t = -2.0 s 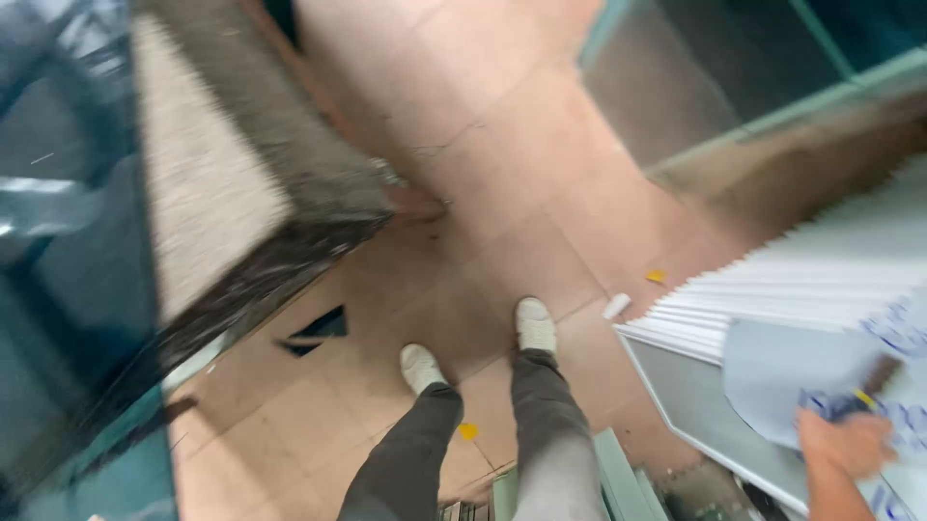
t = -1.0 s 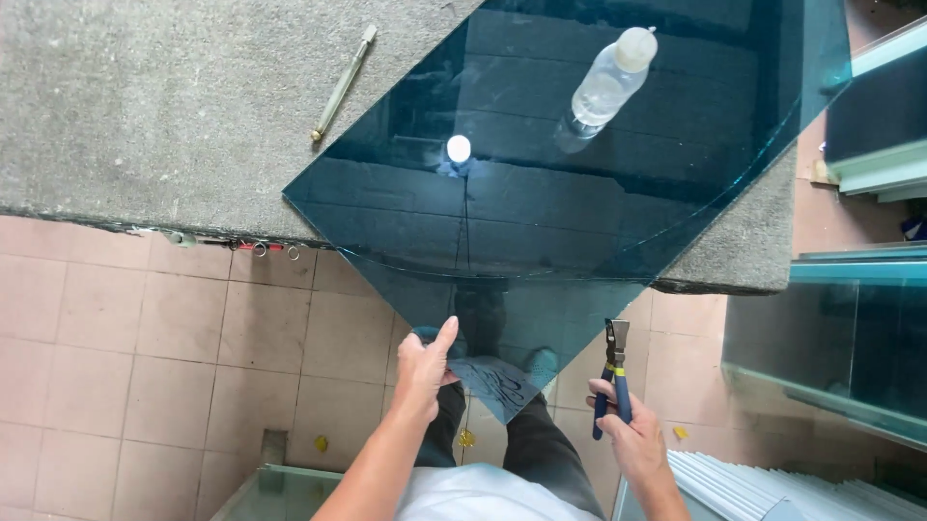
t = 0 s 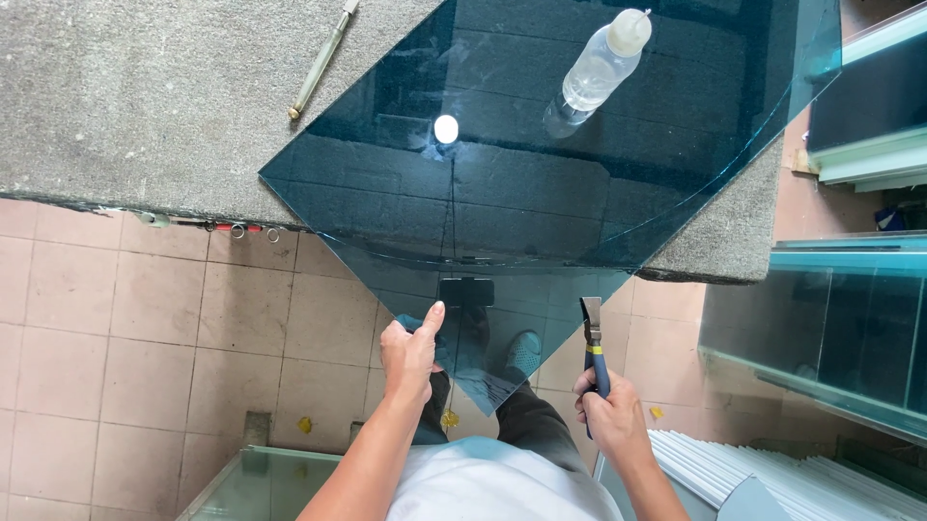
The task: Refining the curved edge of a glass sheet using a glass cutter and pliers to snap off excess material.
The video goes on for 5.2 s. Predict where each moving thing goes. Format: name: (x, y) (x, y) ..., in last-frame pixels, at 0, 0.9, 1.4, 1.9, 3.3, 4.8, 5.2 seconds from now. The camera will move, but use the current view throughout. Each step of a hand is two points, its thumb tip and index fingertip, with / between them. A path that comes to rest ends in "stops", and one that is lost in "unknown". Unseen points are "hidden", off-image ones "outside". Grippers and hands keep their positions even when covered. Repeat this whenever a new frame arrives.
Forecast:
left hand: (435, 306)/(424, 331) (434, 306)/(423, 333) (434, 305)/(424, 332) (434, 306)/(424, 333) (384, 299)/(403, 312) outside unknown

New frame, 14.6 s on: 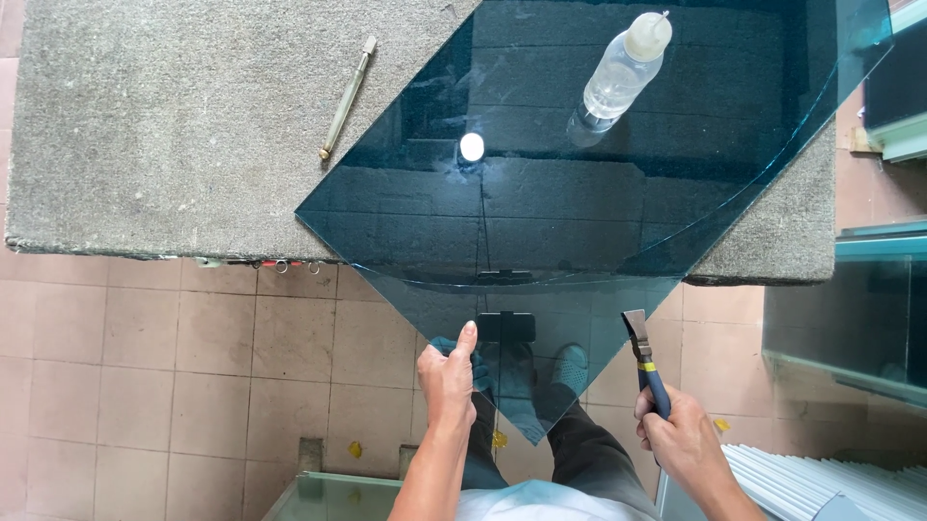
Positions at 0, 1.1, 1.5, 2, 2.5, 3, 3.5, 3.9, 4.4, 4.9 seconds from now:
right hand: (651, 414)/(635, 417) (651, 416)/(634, 418) (651, 417)/(635, 418) (638, 414)/(625, 408) (633, 406)/(621, 402) (633, 404)/(621, 400) (637, 411)/(624, 407) (646, 416)/(632, 414) stops

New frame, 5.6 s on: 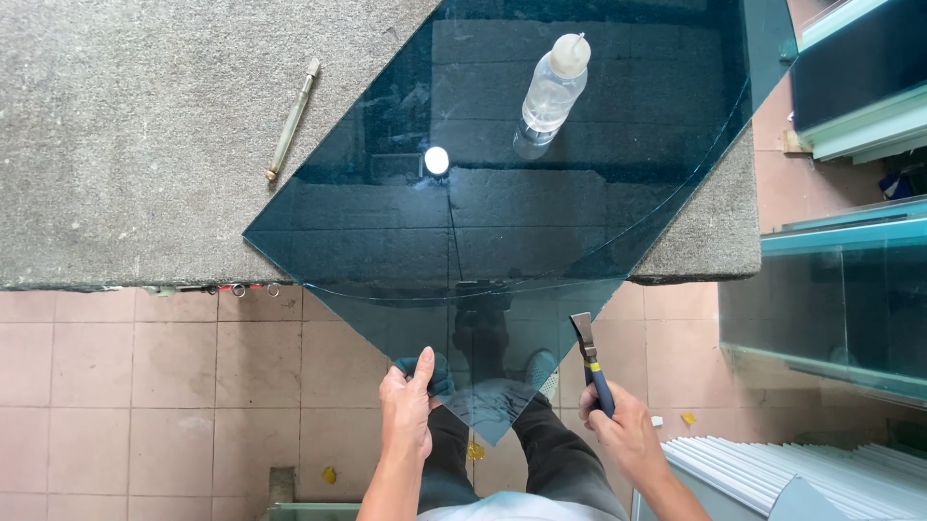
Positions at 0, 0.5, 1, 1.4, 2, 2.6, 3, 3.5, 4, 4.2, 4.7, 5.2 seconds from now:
left hand: (426, 351)/(423, 360) (429, 355)/(426, 367) stops
right hand: (592, 411)/(581, 408) (590, 406)/(579, 401) (591, 411)/(582, 408) (601, 415)/(590, 416) (609, 420)/(594, 421) (605, 417)/(591, 419) (604, 415)/(590, 418) (601, 413)/(591, 416) (599, 413)/(585, 409) (596, 412)/(586, 408) (597, 409)/(589, 403) (603, 417)/(591, 416)

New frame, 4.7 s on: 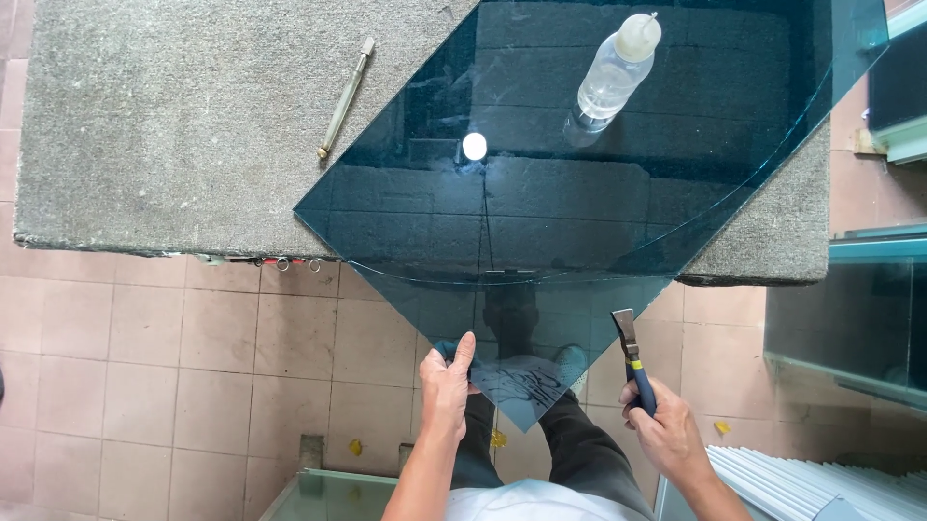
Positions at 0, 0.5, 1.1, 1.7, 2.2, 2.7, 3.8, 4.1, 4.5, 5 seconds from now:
right hand: (630, 405)/(622, 399) (636, 414)/(624, 411) (640, 414)/(626, 415) (639, 415)/(626, 414) (634, 411)/(623, 409) (627, 404)/(618, 399) (645, 416)/(630, 414) stops

